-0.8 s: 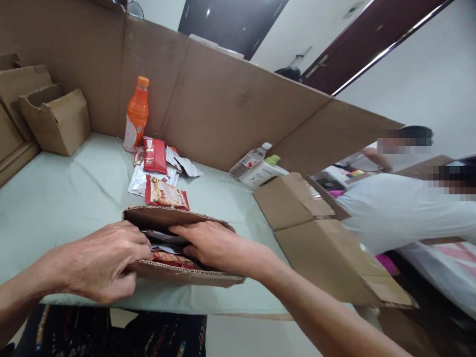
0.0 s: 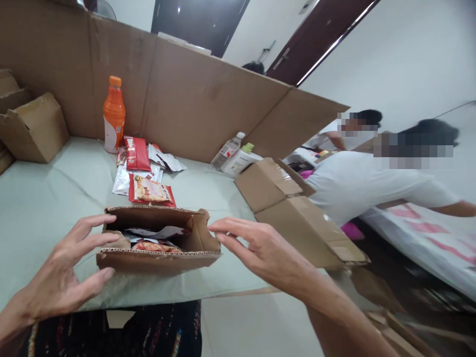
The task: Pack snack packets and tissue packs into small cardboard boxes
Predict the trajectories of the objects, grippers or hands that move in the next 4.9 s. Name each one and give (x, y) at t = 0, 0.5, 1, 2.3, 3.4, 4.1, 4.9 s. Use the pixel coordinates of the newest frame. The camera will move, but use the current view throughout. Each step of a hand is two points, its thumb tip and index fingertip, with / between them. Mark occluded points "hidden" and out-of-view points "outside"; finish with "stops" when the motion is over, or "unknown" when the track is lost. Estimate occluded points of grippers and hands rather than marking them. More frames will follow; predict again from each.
small taped cardboard box: (160, 241) (163, 241) (154, 233) (248, 183) (243, 186) stops
small taped cardboard box: (33, 129) (33, 129) (33, 129) (33, 129) (33, 129) (36, 163) (99, 251)
red and yellow snack packet: (151, 192) (151, 192) (151, 192) (151, 192) (152, 198) (151, 193) (168, 205)
left hand: (108, 263)/(121, 238) (118, 238)/(114, 200) (113, 233)/(122, 226) (162, 251)/(176, 240) (71, 181)/(72, 162) outside (15, 281)/(37, 290)
right hand: (218, 232)/(205, 235) (204, 232)/(185, 231) (186, 259)/(179, 228) (252, 188)/(263, 179) (163, 211)/(165, 197) (164, 207)/(164, 196) (187, 207)/(190, 219)

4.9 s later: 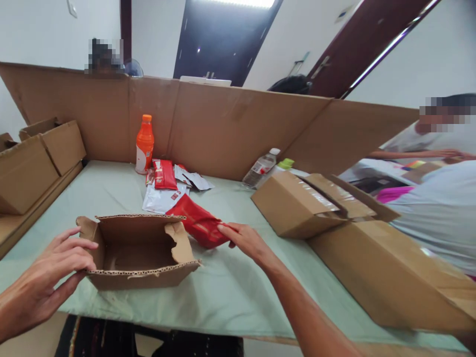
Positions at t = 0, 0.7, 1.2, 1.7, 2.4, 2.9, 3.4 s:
small taped cardboard box: (138, 253) (134, 254) (130, 257) (129, 258) (128, 259) (161, 272) hidden
red and yellow snack packet: (198, 221) (183, 217) (202, 210) (245, 193) (142, 258) (158, 279) (176, 294)
left hand: (80, 267)/(94, 277) (79, 271)/(92, 277) (84, 270)/(96, 273) (94, 267)/(103, 271) (98, 264)/(107, 271) (119, 297)/(124, 297) unknown
right hand: (218, 225)/(222, 239) (194, 261)/(184, 244) (207, 246)/(201, 246) (194, 233)/(186, 234) (169, 258)/(164, 268) (166, 269)/(164, 277) (219, 217)/(214, 226)

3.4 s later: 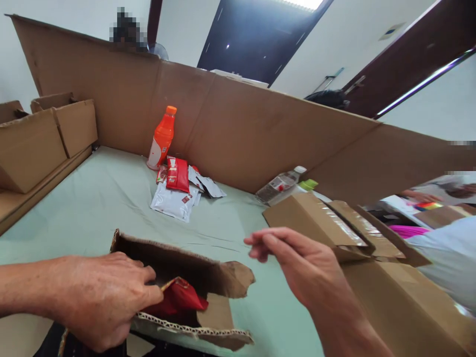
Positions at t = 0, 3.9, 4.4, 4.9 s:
white and brown sachet: (210, 187) hidden (145, 261) (156, 269)

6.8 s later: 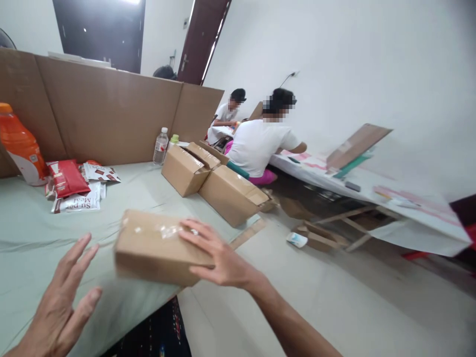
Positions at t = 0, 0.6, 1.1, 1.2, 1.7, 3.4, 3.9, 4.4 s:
small taped cardboard box: (162, 248) (219, 207) stops
small taped cardboard box: hidden hidden hidden hidden outside hidden (24, 290) outside
red snack packet: (68, 178) (68, 178) (68, 178) (68, 178) (68, 178) (138, 238) (126, 229) (86, 172)
right hand: (192, 265)/(178, 234) (224, 218)/(236, 201) (90, 336)/(72, 314) (84, 345)/(63, 327) (90, 301)/(82, 282) (142, 229)/(144, 228) (139, 244)/(132, 228) (83, 224)/(91, 209)

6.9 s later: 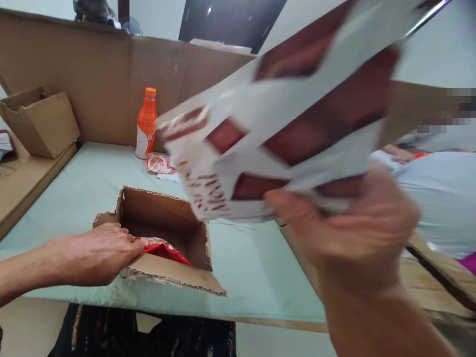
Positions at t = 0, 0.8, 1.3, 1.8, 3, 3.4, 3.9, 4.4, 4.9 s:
small taped cardboard box: (162, 243) (163, 239) (167, 240) (170, 241) (164, 231) (161, 234) (186, 224) (269, 184) (270, 188)
white and brown sachet: (283, 124) (158, 235) (158, 235) (158, 235) hidden hidden hidden hidden hidden
white and brown sachet: (198, 163) (198, 163) (195, 161) (276, 124) (162, 229) hidden hidden hidden hidden
left hand: (126, 251)/(161, 255) (123, 257)/(137, 262) unknown
right hand: (267, 193)/(282, 191) (185, 188)/(176, 194) (192, 168)/(196, 163) (246, 168)/(226, 161) (211, 219)/(201, 211) (182, 272)/(176, 233) (214, 257)/(211, 225) (276, 193)/(285, 184) (222, 227)/(225, 216)

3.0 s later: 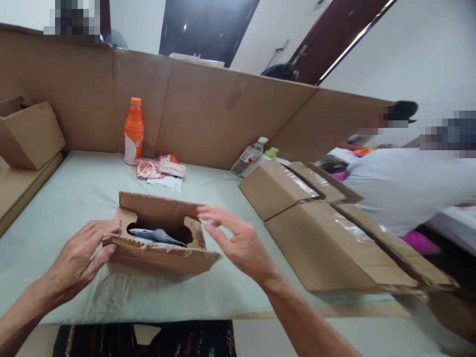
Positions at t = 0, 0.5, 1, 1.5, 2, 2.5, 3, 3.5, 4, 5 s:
small taped cardboard box: (158, 238) (155, 240) (179, 228) (251, 184) (252, 187) stops
small open cardboard box: (30, 134) (30, 134) (30, 134) (30, 134) (30, 134) (28, 140) (60, 163) (142, 222) (144, 210) (145, 208)
right hand: (202, 222)/(193, 215) (179, 277)/(170, 238) (208, 259)/(203, 228) (258, 192)/(265, 183) (214, 228)/(215, 217) (169, 262)/(162, 242) (168, 258)/(162, 240) (184, 236)/(181, 222) (178, 249)/(171, 229) (172, 236)/(172, 227)

